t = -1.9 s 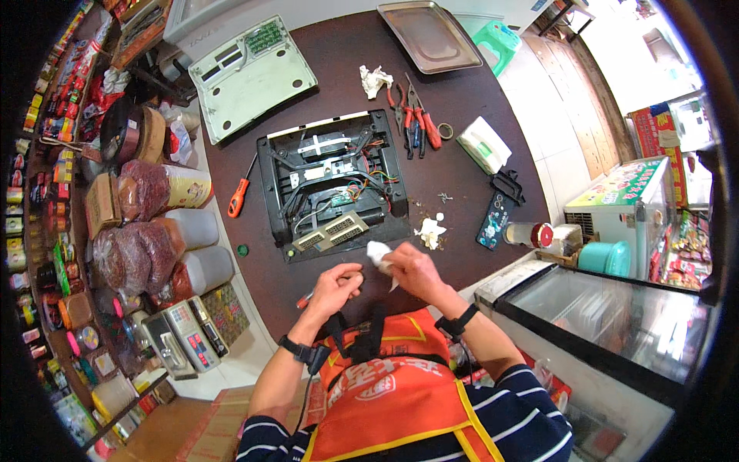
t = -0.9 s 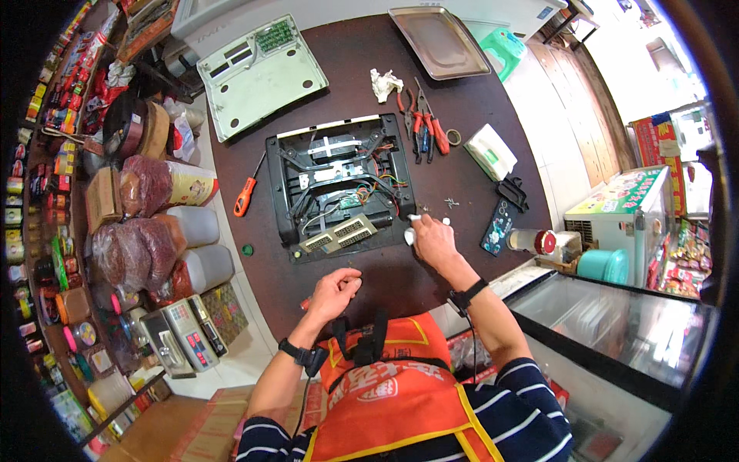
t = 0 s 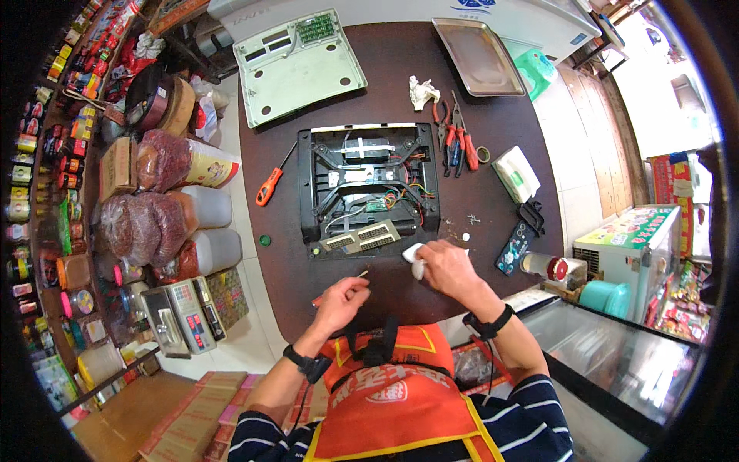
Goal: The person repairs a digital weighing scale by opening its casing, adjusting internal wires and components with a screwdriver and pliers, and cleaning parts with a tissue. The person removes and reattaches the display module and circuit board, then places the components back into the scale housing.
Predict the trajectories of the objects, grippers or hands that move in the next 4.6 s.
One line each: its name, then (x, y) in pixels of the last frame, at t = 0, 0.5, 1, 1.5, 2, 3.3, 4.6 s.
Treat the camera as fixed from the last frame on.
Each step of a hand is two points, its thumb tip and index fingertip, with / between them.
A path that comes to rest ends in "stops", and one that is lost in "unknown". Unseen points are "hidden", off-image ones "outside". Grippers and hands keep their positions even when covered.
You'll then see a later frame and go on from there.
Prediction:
white tissue: (413, 259) (347, 289) (349, 282) (364, 212) hidden hidden hidden
left hand: (367, 290)/(367, 282) (351, 281)/(348, 278) (350, 264)/(348, 260) (360, 222)/(365, 211) (358, 226)/(363, 211) (352, 229)/(354, 221) (362, 232)/(362, 218)
right hand: (426, 267)/(421, 259) (377, 288)/(373, 269) (389, 241)/(392, 222) (389, 246)/(390, 231) (385, 251)/(385, 238) (390, 250)/(390, 236) (384, 231)/(380, 207)

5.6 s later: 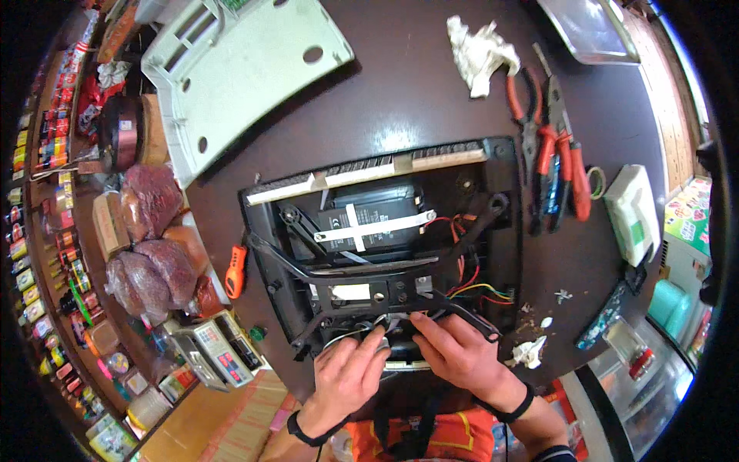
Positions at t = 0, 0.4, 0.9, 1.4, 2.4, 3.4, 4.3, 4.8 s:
white tissue: hidden hidden (381, 343) (369, 388) (381, 357) (379, 357) (416, 395) (476, 372)
slim screwdriver with clear red handle: (368, 381) (368, 381) (368, 381) (358, 379) (324, 371) (350, 330) (439, 398) (500, 381)
digit display circuit board: (400, 366) (400, 362) (403, 371) (400, 382) (353, 377) (350, 372) (407, 381) (426, 385)
left hand: (385, 352)/(381, 330) (384, 356)/(380, 331) (384, 346)/(379, 324) (380, 368)/(372, 346) (318, 377)/(314, 360) (342, 340)/(342, 329) (394, 406)/(414, 400) (457, 396)/(483, 386)
right hand: (422, 338)/(414, 316) (426, 332)/(412, 318) (417, 324)/(410, 309) (387, 383)/(389, 351) (404, 348)/(412, 341) (403, 349)/(407, 343) (427, 381)/(430, 372) (487, 365)/(518, 335)

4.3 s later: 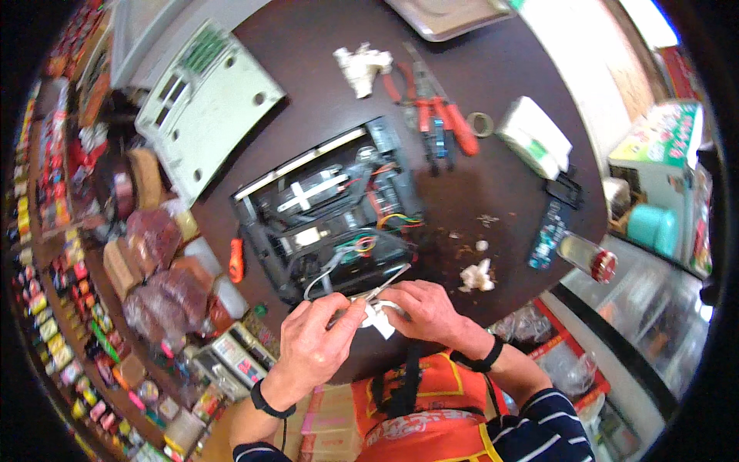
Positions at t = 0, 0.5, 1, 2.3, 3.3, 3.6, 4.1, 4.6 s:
white tissue: (380, 319) (431, 297) (428, 311) (352, 315) (378, 348) (374, 344) (379, 335) (373, 336)
slim screwdriver with clear red handle: (374, 293) (432, 285) (412, 301) (271, 309) (288, 312) stops
digit display circuit board: (360, 297) (375, 298) (391, 299) (322, 306) (352, 298) (348, 300) (334, 305) (331, 307)
left hand: (353, 316)/(360, 301) (406, 307)/(421, 293) (397, 317)/(399, 307) (278, 321)/(272, 317) (292, 321)/(288, 318) (298, 313)/(295, 313) (302, 308)/(299, 310) (303, 321)/(297, 317)
right hand: (388, 308)/(382, 294) (442, 293)/(455, 259) (443, 306)/(441, 283) (325, 292)/(316, 260) (355, 329)/(349, 312) (348, 325)/(339, 307) (354, 320)/(344, 300) (349, 319)/(337, 297)

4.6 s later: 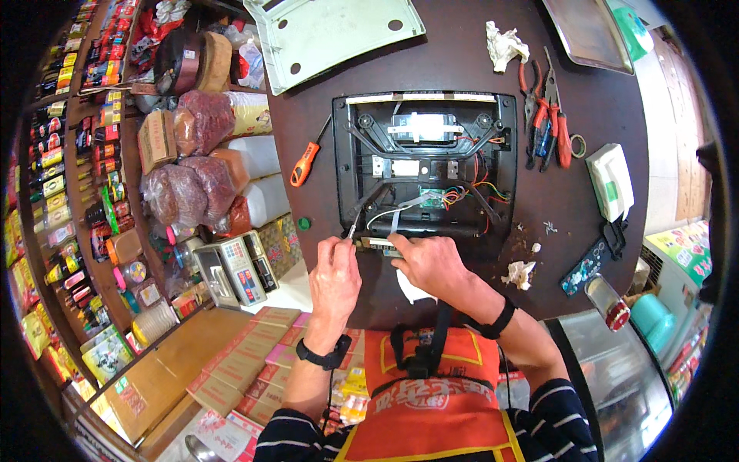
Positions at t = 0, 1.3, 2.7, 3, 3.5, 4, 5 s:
white tissue: (412, 289) (424, 297) (462, 260) (467, 252) (486, 274) (502, 263) (496, 201)
slim screwdriver with clear red handle: (351, 232) (342, 267) (326, 190) (351, 175) (368, 188) (374, 187) (448, 126)
digit display circuit board: (386, 245) (395, 247) (403, 251) stops
left hand: (353, 248)/(348, 242) (342, 282)/(338, 277) (320, 204)/(316, 196) (338, 193)/(335, 185) (354, 201)/(353, 192) (359, 197)/(349, 180) (439, 128)/(436, 116)
right hand: (395, 264)/(394, 238) (402, 264)/(412, 232) (466, 230)/(473, 205) (471, 223)/(481, 196) (484, 241)/(494, 220) (496, 233)/(506, 208) (500, 165)/(517, 134)

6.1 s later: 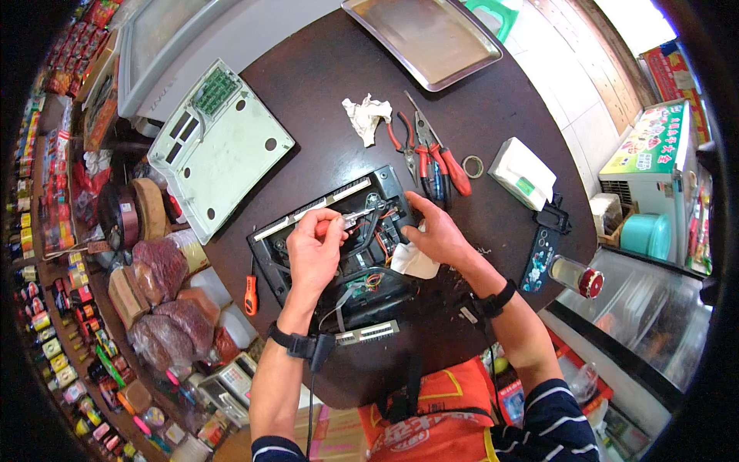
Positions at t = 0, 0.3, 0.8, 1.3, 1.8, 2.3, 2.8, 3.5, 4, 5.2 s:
white tissue: (413, 260) (415, 258) (443, 289) (444, 306) (447, 318) (446, 314) (444, 317) (442, 311) (443, 298) (362, 376)
slim screwdriver with clear red handle: (350, 218) (328, 217) (245, 285) (280, 316) (244, 320) (229, 313) (240, 317) (265, 317) (285, 310) (339, 364)
digit display circuit board: (364, 334) (364, 334) (364, 334) (364, 334) (347, 345) (339, 341) (348, 346) (361, 337) (369, 320) (359, 308)
black scale base with wiring: (341, 251) (341, 253) (339, 261) (348, 257) (341, 269) (336, 265) (341, 268) (342, 255) (347, 249) (342, 238)
left hand: (342, 220)/(341, 219) (324, 223)/(320, 220) (253, 294)/(251, 285) (295, 314)/(291, 306) (262, 317)/(264, 302) (249, 312)/(257, 297) (261, 319)/(266, 304) (283, 317)/(281, 304) (301, 312)/(297, 300) (342, 365)/(341, 361)
right hand: (404, 229)/(408, 193) (403, 225)/(408, 190) (429, 256)/(432, 250) (435, 264)/(445, 271) (438, 270)/(432, 267) (435, 258)/(428, 260) (440, 261)/(434, 267) (439, 264)/(437, 259) (440, 256)/(439, 249) (379, 362)/(375, 353)

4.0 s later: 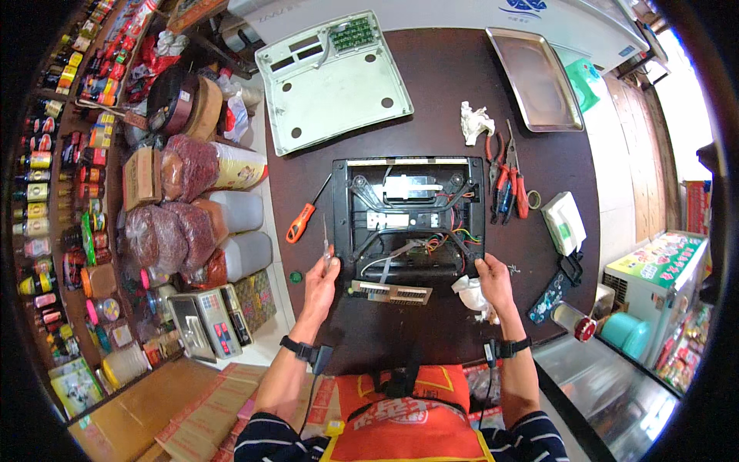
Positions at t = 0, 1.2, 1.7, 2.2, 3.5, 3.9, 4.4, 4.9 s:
white tissue: (471, 295) (376, 328) (459, 299) (412, 317) (445, 320) stops
slim screwdriver with clear red handle: (327, 251) (346, 337) (347, 343) (357, 341) (423, 354) stops
digit display circuit board: (391, 293) (392, 278) stops
left hand: (336, 260)/(332, 249) (344, 329)/(342, 324) (346, 332)/(343, 329) (357, 331)/(351, 327) (357, 286)/(348, 270) (358, 286)/(348, 267) (368, 289)/(347, 260) (373, 290)/(347, 254)
right hand: (477, 260)/(476, 256) (386, 336)/(388, 325) (468, 305)/(468, 295) (425, 322)/(412, 316) (436, 286)/(436, 273) (439, 286)/(437, 272) (437, 285)/(434, 272) (416, 293)/(419, 273)

